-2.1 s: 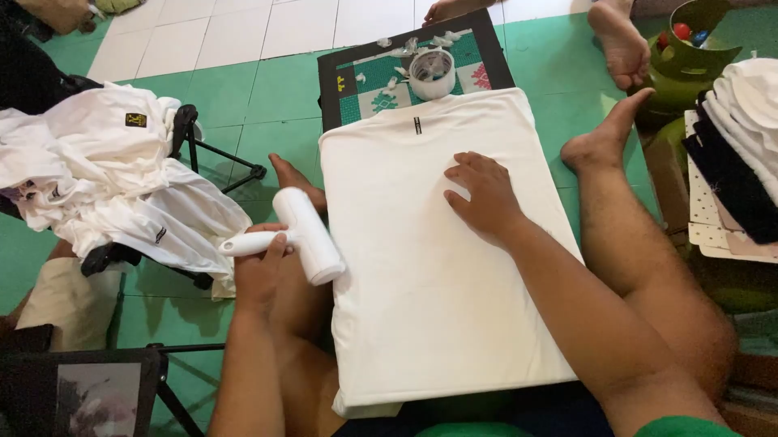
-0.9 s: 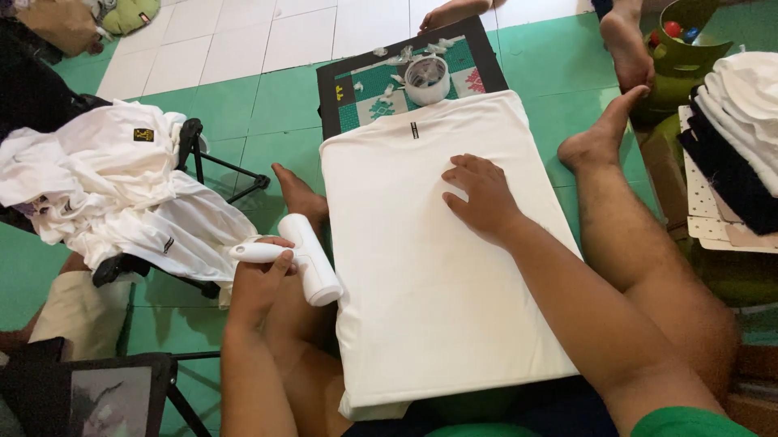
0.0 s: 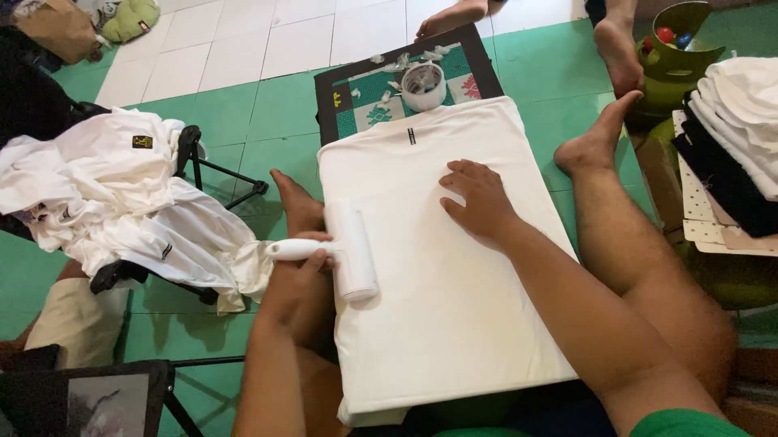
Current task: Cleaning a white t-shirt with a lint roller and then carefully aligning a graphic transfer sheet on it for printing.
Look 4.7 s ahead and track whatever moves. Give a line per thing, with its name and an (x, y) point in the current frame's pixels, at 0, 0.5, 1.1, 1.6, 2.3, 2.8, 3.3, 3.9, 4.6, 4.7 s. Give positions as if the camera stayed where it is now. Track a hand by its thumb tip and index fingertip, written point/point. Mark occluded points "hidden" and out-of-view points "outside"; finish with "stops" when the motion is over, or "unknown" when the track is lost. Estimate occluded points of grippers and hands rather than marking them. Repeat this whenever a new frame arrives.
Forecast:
white lint roller: (342, 250) (326, 242) (365, 235) (299, 258) (389, 275) (317, 296) (399, 275) (440, 231) (454, 288) (472, 286)
left hand: (320, 248)/(325, 238) (310, 245)/(310, 232) (348, 231)/(348, 218) (284, 255)/(287, 246) (378, 274)/(379, 260) (301, 296)/(300, 286) (397, 281)/(385, 262) (443, 242)/(424, 240) (413, 306)/(393, 277) (418, 322)/(395, 289)
right hand: (444, 198)/(442, 185) (444, 198)/(442, 184) (446, 198)/(443, 178) (444, 201)/(439, 182) (444, 199)/(440, 179) (442, 198)/(440, 179) (433, 184)/(453, 200) (444, 302)/(436, 241) (463, 269)/(464, 271) (482, 266)/(483, 267)

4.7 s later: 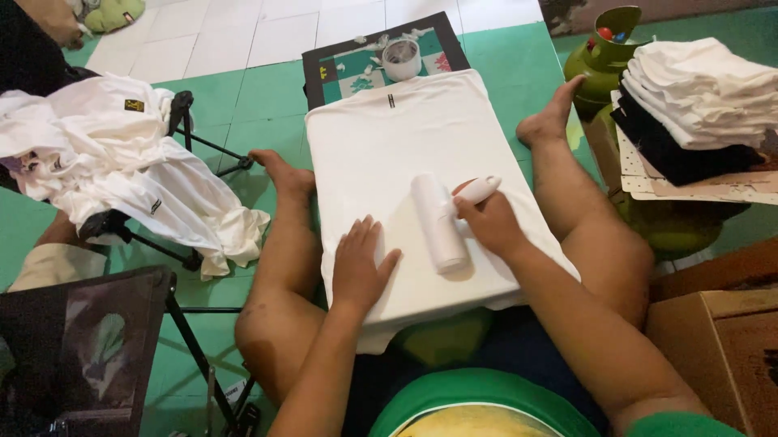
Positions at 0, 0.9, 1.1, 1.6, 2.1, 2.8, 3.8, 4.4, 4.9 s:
white lint roller: (446, 218) (409, 230) (421, 230) (553, 196) (424, 244) (505, 198) (456, 220) (509, 212) (445, 223)
left hand: (399, 251)/(379, 228) (367, 254)/(352, 230) stops
right hand: (455, 197)/(456, 203) (427, 208)/(430, 211) (433, 208)/(435, 212) (580, 176)/(581, 173) (438, 218)/(437, 218) (534, 181)/(543, 185) (473, 191)/(472, 199) (527, 188)/(529, 192) (463, 199)/(466, 200)

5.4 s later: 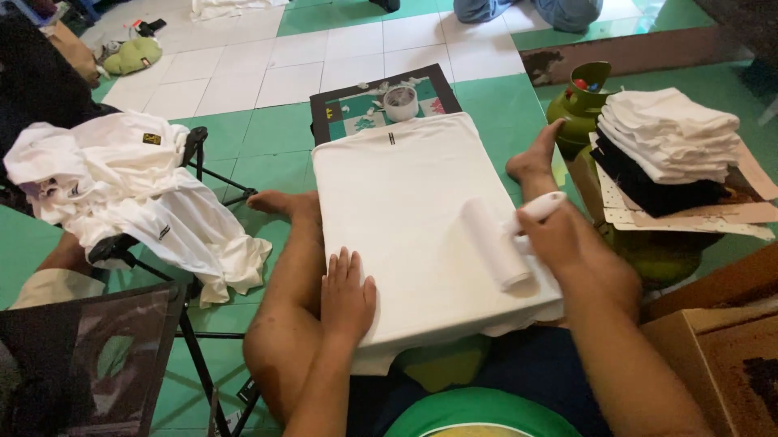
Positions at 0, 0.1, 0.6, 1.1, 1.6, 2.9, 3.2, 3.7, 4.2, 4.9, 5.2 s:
white lint roller: (504, 239) (525, 229) (422, 263) (516, 231) (408, 267) (449, 256) (517, 231) (417, 268) (531, 231) (472, 247) (544, 217)
right hand: (523, 219)/(526, 224) (543, 207)/(554, 212) (431, 239)/(433, 241) (533, 209)/(540, 218) (416, 242)/(416, 245) (456, 230)/(463, 236) (530, 207)/(537, 212) (424, 244)/(427, 246) (548, 209)/(558, 215) (489, 217)/(497, 230) (568, 191)/(572, 198)

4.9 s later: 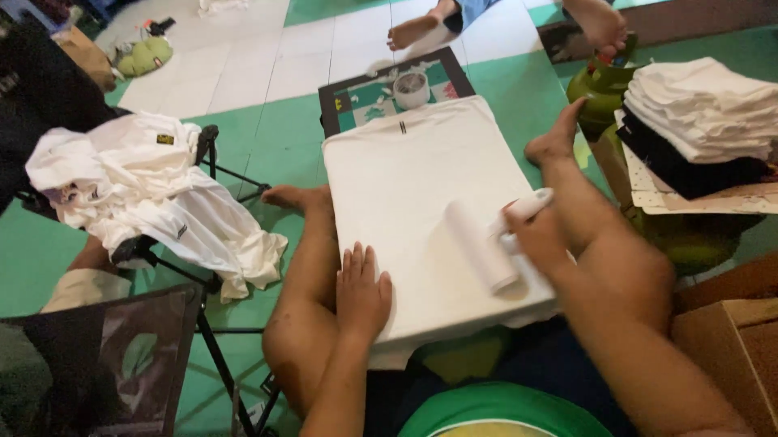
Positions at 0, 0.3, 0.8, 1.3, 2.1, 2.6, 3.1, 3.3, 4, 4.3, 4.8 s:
white lint roller: (490, 239) (566, 205) (451, 84) (401, 58) (410, 64) (411, 44) (440, 80) (464, 182) (447, 262) (549, 224) (433, 264)
right hand: (507, 207)/(516, 221) (593, 177)/(597, 185) (480, 84)/(478, 79) (418, 62)/(418, 55) (434, 68)/(447, 49) (431, 61)/(435, 79) (483, 79)/(478, 81) (512, 141)/(564, 89) (461, 238)/(464, 240) (564, 206)/(572, 214) (442, 238)/(446, 251)

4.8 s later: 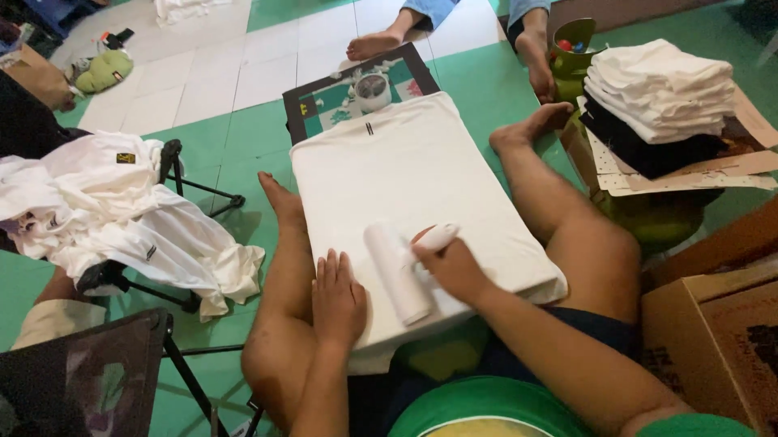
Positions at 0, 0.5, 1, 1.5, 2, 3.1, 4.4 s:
white lint roller: (405, 266) (511, 224) (413, 263) (500, 234) (434, 264) (446, 214) (378, 231)
right hand: (411, 239)/(417, 252) (522, 207)/(534, 210) (425, 243)/(422, 241) (507, 216)/(512, 213) (444, 240)/(440, 237) (462, 209)/(461, 198) (387, 198)/(383, 196)

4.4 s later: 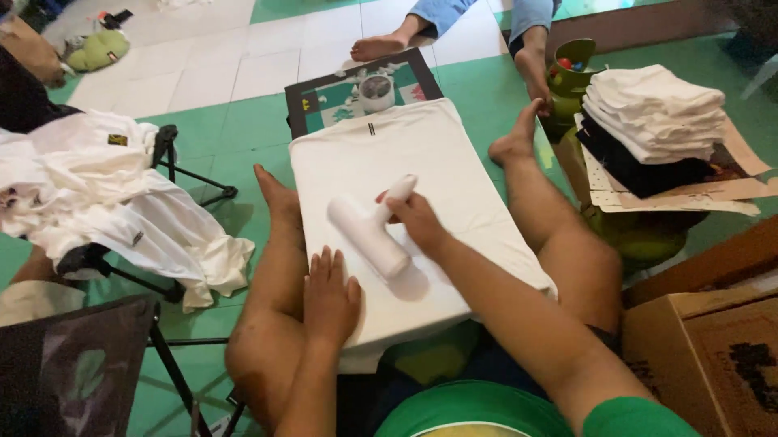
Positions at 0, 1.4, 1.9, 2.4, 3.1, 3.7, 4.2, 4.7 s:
white lint roller: (373, 229) (422, 215) (487, 187) (405, 246) (412, 223) (497, 198) (424, 219) (457, 215)
right hand: (385, 197)/(381, 194) (429, 189)/(436, 195) (510, 167)/(512, 172) (414, 219)/(414, 219) (425, 197)/(428, 198) (515, 181)/(520, 179) (440, 191)/(439, 193) (474, 183)/(482, 189)

